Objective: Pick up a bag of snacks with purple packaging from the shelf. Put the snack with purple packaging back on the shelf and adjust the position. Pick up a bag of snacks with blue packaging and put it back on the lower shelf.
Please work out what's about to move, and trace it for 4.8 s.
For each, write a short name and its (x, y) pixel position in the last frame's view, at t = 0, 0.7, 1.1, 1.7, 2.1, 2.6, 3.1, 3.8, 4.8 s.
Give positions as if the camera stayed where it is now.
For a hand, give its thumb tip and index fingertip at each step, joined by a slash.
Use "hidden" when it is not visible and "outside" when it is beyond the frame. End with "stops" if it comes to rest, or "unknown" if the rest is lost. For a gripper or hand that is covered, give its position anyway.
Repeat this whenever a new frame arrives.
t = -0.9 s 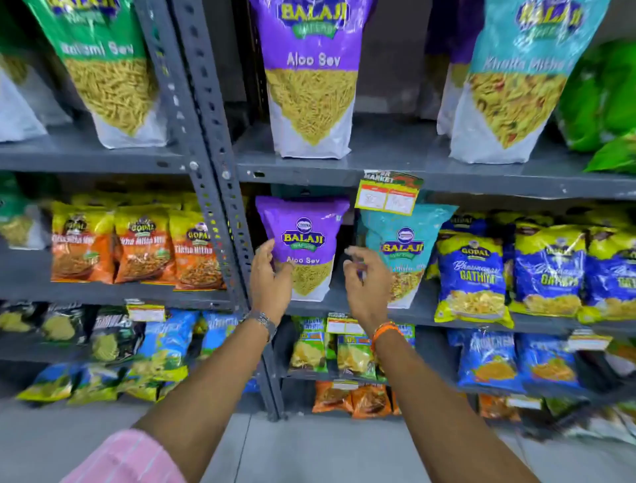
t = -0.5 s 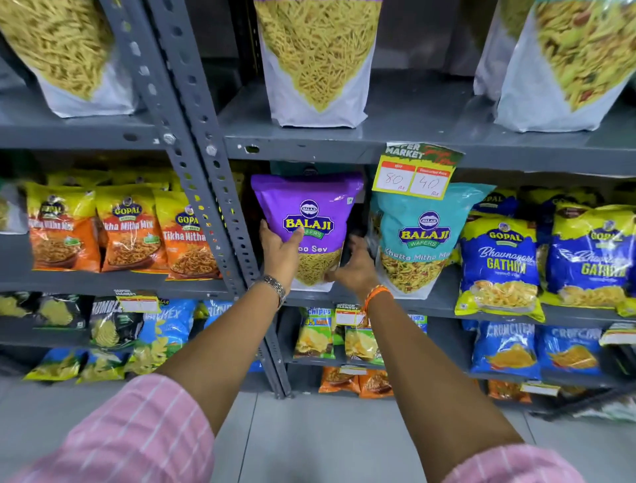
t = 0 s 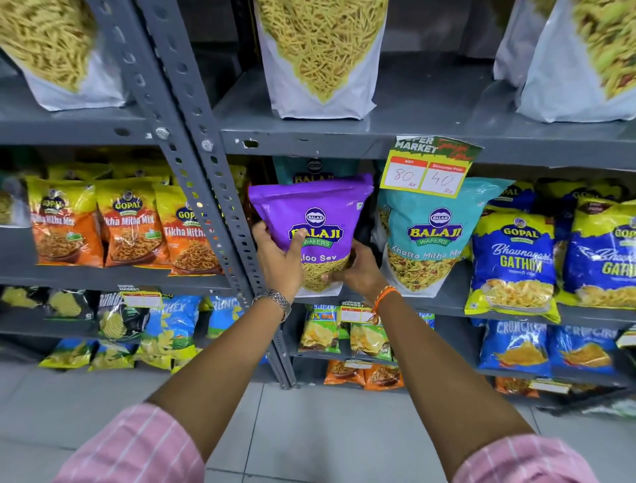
purple Balaji Aloo Sev bag: (313, 238) (357, 220) outside outside outside stops
teal-blue Balaji Khatta Mitha bag: (590, 45) (590, 45) (590, 45) (590, 45) (590, 45) outside outside (572, 143) (321, 233)
left hand: (304, 232)/(278, 227) (341, 215)/(280, 176) outside outside outside outside/(594, 25) outside/(601, 38) (525, 306)/(482, 221) (324, 291)/(306, 260)
right hand: (323, 283)/(332, 250) (376, 304)/(382, 251) (515, 82)/(568, 6) (489, 42)/outside (619, 25)/outside outside outside outside (337, 216)/(339, 211)

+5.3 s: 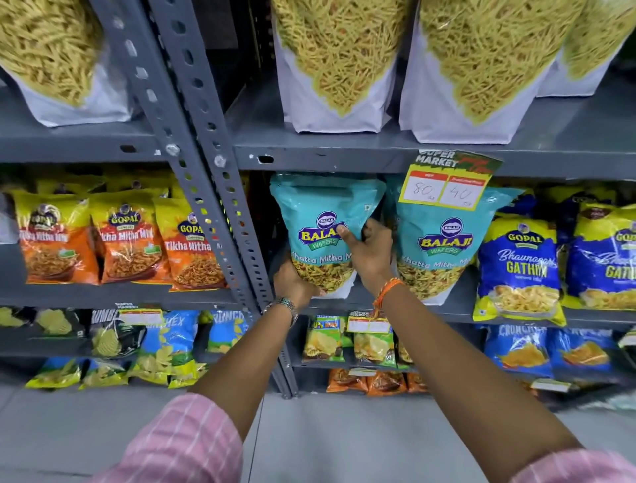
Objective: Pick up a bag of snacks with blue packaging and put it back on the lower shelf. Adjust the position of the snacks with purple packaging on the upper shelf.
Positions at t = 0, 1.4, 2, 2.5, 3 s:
purple Balaji Aloo Sev bag: (489, 40) outside outside outside outside
teal-blue Balaji Khatta Mitha bag: (326, 242) (356, 238) stops
left hand: (329, 288)/(310, 265) (503, 108)/(426, 55) outside/(559, 43) outside/(584, 50) outside/(587, 51)
right hand: (339, 229)/(343, 223) outside outside outside outside

